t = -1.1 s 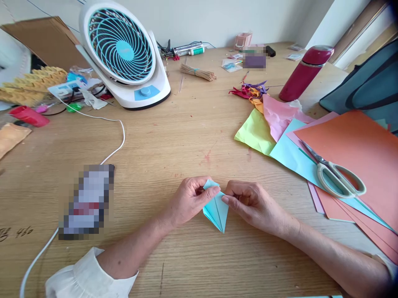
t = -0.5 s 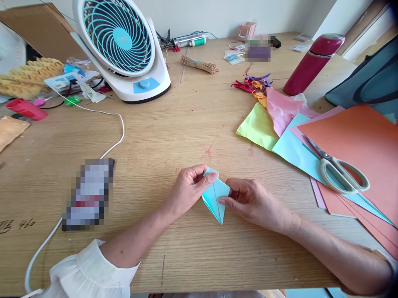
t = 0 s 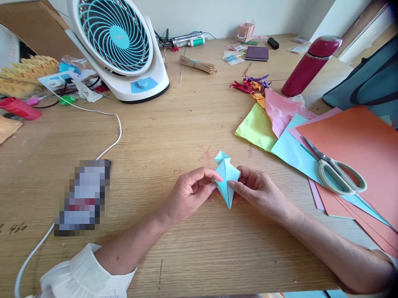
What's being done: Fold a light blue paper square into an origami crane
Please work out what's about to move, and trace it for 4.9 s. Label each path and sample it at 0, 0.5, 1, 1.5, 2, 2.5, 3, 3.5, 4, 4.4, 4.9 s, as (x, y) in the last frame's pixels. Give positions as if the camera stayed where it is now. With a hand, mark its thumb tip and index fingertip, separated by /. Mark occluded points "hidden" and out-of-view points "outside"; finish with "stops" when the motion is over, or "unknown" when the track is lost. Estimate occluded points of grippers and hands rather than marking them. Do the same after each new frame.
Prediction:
light blue origami paper: (226, 178) (225, 174) (225, 176) (225, 176) (223, 182) (224, 190) (221, 183) (220, 182) (223, 175) (218, 174) (224, 168)
left hand: (218, 184)/(221, 182) (222, 189)/(216, 184) (220, 184)/(218, 176) (217, 182)/(223, 169) (218, 187)/(226, 169) (228, 202)/(227, 169) (236, 207)/(218, 159) (227, 194)/(216, 161) (216, 184)/(216, 160) (216, 181)/(212, 158) (215, 179)/(218, 175)
right hand: (227, 181)/(230, 187) (225, 184)/(226, 170) (226, 185)/(227, 169) (228, 182)/(229, 159) (233, 183)/(224, 168) (233, 180)/(227, 181) (235, 178)/(231, 176) (235, 177)/(231, 177) (237, 168)/(235, 171) (226, 180)/(224, 169) (233, 169)/(229, 168)

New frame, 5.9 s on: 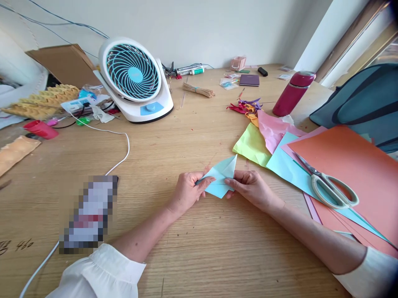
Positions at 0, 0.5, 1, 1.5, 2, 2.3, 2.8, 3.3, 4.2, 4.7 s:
light blue origami paper: (220, 177) (221, 175) (217, 179) (218, 181) (218, 185) (221, 181) (229, 183) (229, 188) (233, 221) (235, 221)
left hand: (216, 178)/(209, 189) (203, 170)/(192, 188) (219, 187)/(217, 177) (212, 193)/(215, 178) (215, 199)/(214, 175) (215, 194)/(214, 190) (219, 195)/(228, 174) (227, 192)/(236, 178) (231, 211)/(221, 205) (220, 208)/(226, 210)
right hand: (223, 181)/(223, 188) (227, 177)/(225, 185) (223, 184)/(224, 193) (224, 186)/(229, 196) (223, 187)/(226, 195) (225, 183)/(231, 195) (226, 180)/(228, 189) (227, 180)/(229, 188) (222, 204)/(221, 208) (227, 202)/(225, 206)

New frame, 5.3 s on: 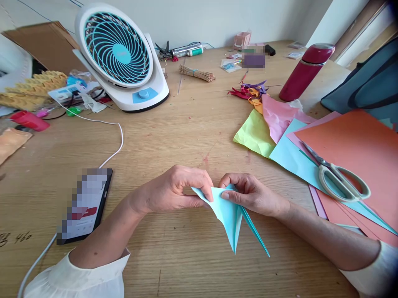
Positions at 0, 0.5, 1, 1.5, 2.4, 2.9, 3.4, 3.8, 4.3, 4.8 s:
light blue origami paper: (229, 213) (227, 209) (224, 195) (217, 190) (223, 208) (220, 209) (214, 204) (210, 213) (213, 210) (212, 208)
left hand: (211, 205)/(214, 206) (220, 189)/(213, 183) (223, 178)/(230, 178) (228, 207)/(233, 195) (237, 198)/(236, 197) (222, 204)/(236, 196) (223, 179)/(232, 202) (226, 182)/(238, 207) (229, 192)/(233, 204) (229, 193)/(234, 204)
right hand: (221, 195)/(222, 198) (220, 188)/(220, 187) (233, 179)/(222, 171) (228, 180)/(219, 172) (222, 189)/(222, 194) (222, 186)/(223, 189) (224, 180)/(226, 183) (227, 175)/(226, 182) (229, 173)/(227, 179) (229, 173)/(225, 177)

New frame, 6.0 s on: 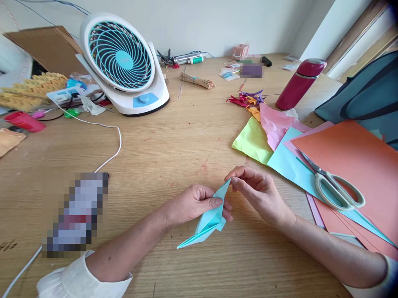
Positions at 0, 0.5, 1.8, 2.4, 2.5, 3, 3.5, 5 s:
light blue origami paper: (211, 215) (212, 217) (223, 203) (220, 190) (222, 191) (223, 213) (220, 207) (215, 197)
left hand: (229, 202)/(232, 212) (230, 202)/(234, 213) (227, 199)/(232, 182) (217, 195)/(228, 176) (217, 192)/(229, 178) (226, 201)/(235, 189) (220, 197)/(221, 195) (214, 192)/(214, 187)
right hand: (231, 177)/(229, 184) (223, 186)/(225, 191) (236, 182)/(239, 185) (236, 187)/(234, 186) (235, 186)/(234, 185) (227, 203)/(222, 202) (226, 207)/(217, 209) (224, 210)/(211, 207)

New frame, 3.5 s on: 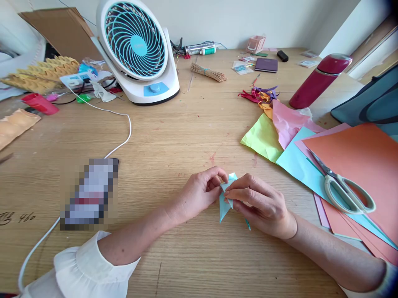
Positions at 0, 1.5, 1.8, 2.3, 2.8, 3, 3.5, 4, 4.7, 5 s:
light blue origami paper: (227, 199) (222, 189) (228, 197) (231, 192) (229, 195) (229, 197) (231, 200) (230, 205) (236, 210) (226, 199)
left hand: (227, 189)/(228, 187) (222, 184)/(222, 179) (222, 189)/(222, 188) (228, 192)/(226, 189) (225, 185)/(227, 184) (225, 183)/(228, 182) (226, 187)/(230, 186) (223, 191)/(225, 191) (226, 197)/(230, 187) (220, 187)/(225, 188)
right hand: (234, 199)/(225, 200) (231, 201)/(219, 197) (228, 187)/(226, 186) (232, 180)/(233, 182) (229, 185)/(227, 181) (231, 182)/(230, 178) (232, 181)/(231, 179) (229, 185)/(226, 185) (232, 183)/(227, 184) (229, 189)/(228, 185)

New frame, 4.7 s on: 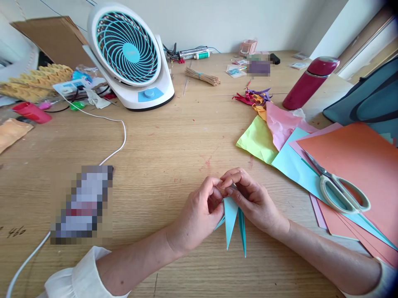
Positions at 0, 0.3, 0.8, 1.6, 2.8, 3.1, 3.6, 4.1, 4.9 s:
light blue origami paper: (232, 215) (222, 204) (225, 203) (230, 186) (231, 200) (229, 200) (228, 200) (228, 200) (224, 200)
left hand: (223, 202)/(226, 192) (216, 192)/(221, 193) (216, 193)/(222, 197) (215, 183)/(216, 185) (216, 191)/(221, 195) (220, 195)/(223, 195) (214, 194)/(214, 198) (215, 194)/(215, 196) (213, 200)/(210, 204)
right hand: (228, 188)/(223, 190) (224, 194)/(224, 190) (224, 196)/(226, 198) (239, 174)/(238, 178) (229, 185)/(232, 192) (228, 185)/(231, 192) (227, 188)/(228, 193) (226, 190)/(225, 194) (234, 180)/(230, 179)

